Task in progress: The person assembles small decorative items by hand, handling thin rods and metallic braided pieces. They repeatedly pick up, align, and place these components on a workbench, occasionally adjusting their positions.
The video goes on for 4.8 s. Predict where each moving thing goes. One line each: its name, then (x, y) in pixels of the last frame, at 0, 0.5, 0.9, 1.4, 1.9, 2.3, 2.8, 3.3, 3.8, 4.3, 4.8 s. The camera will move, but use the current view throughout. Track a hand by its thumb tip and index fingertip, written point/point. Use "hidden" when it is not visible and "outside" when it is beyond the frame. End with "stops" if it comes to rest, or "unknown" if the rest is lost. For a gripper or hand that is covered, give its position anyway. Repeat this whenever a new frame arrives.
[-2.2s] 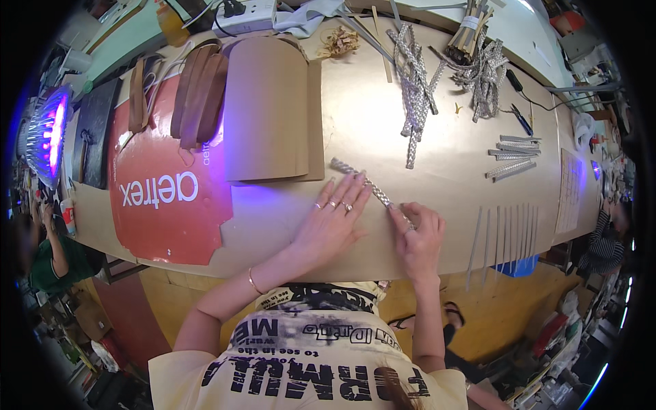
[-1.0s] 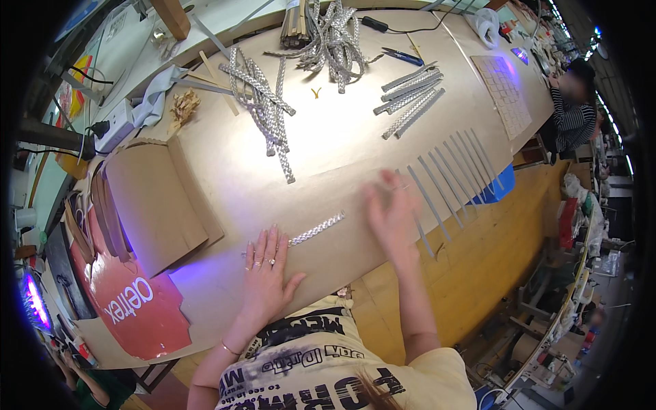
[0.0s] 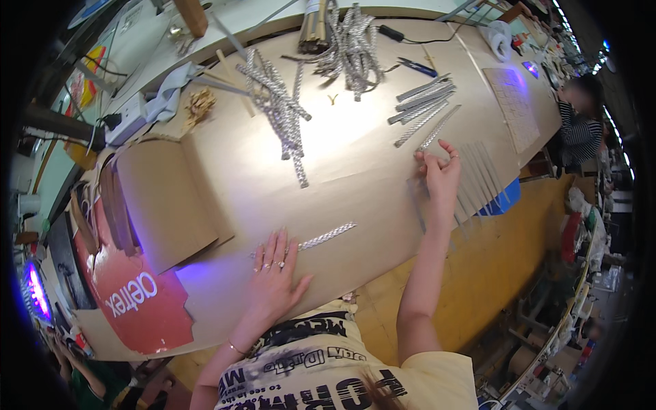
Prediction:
silver braided strip: (306, 244) (301, 241) (300, 241) (302, 239) (303, 243) (304, 241) (286, 253) (293, 246) (356, 175) stops
silver braided strip: hidden hidden hidden hidden hidden (289, 89) (305, 158) (303, 206) (301, 242) (305, 259) (297, 252)
left hand: (308, 276)/(291, 239) (313, 285)/(297, 248) (299, 286)/(270, 250) (301, 283)/(275, 249) (301, 281)/(276, 251) (300, 282)/(284, 254) (270, 287)/(269, 263) (282, 280)/(271, 260) (299, 281)/(284, 246) (299, 296)/(287, 261) (300, 294)/(283, 262)
right hand: (428, 152)/(439, 144) (298, 279)/(296, 247) (327, 252)/(340, 220) (349, 68)/(360, 67) (360, 40)/(370, 41) (276, 77)/(285, 67) (302, 165)/(301, 158) (331, 236)/(328, 227) (376, 153)/(390, 154) (419, 192)/(429, 193) (437, 200)/(438, 203)

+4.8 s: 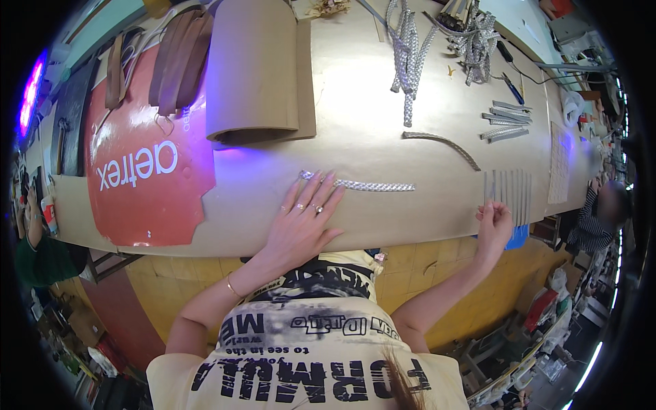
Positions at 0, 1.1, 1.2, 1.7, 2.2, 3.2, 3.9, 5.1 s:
silver braided strip: (357, 186) (363, 188) (363, 188) (367, 179) stops
thin flat gray strip: (485, 205) (350, 214) (355, 214) (354, 193) (360, 178) (367, 185) stops
left hand: (338, 231)/(339, 190) (331, 204)/(333, 198) (329, 200)/(332, 194) (316, 192)/(322, 166) (316, 196)/(322, 169) (311, 194)/(322, 163) (308, 193)/(321, 164) (322, 203)/(334, 168)
right hand: (488, 200)/(486, 203) (347, 217)/(351, 209) (348, 213)/(351, 205) (343, 188)/(347, 193) (342, 166)/(345, 176) (351, 177)/(360, 190) (351, 173)/(360, 186) (361, 177)/(370, 187)

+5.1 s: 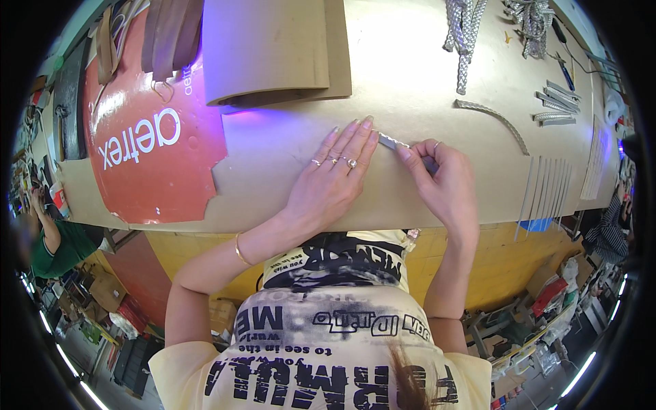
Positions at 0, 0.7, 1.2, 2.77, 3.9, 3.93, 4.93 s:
silver braided strip: (408, 147) (405, 149) (408, 147) (404, 147) (368, 159) (369, 158) (364, 154)
thin flat gray strip: (408, 152) (405, 153) (407, 152) (404, 152) (369, 164) (370, 163) (364, 159)
left hand: (353, 173)/(370, 133) (353, 174)/(380, 141) (355, 173)/(385, 141) (370, 178)/(415, 151) (349, 194)/(393, 165) (350, 194)/(394, 165) (360, 196)/(387, 158)
right hand: (402, 147)/(410, 159) (403, 147)/(413, 160) (418, 156)/(423, 163) (431, 160)/(434, 167) (414, 174)/(420, 180) (415, 174)/(421, 181) (426, 173)/(427, 178)

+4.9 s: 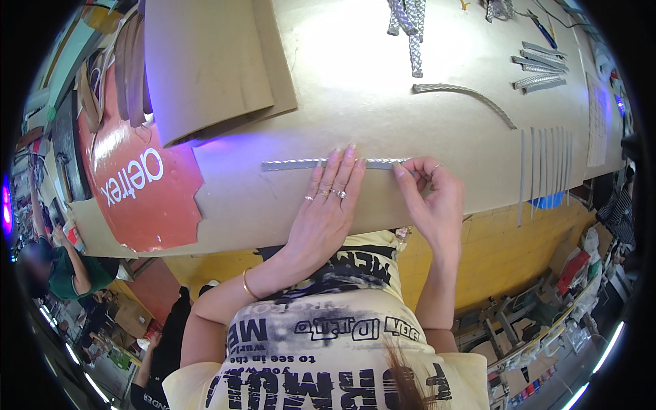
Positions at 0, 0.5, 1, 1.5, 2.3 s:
left hand: (338, 202)/(357, 160) (340, 202)/(365, 162) (348, 197)/(379, 162) (344, 196)/(370, 165) (360, 201)/(378, 164)

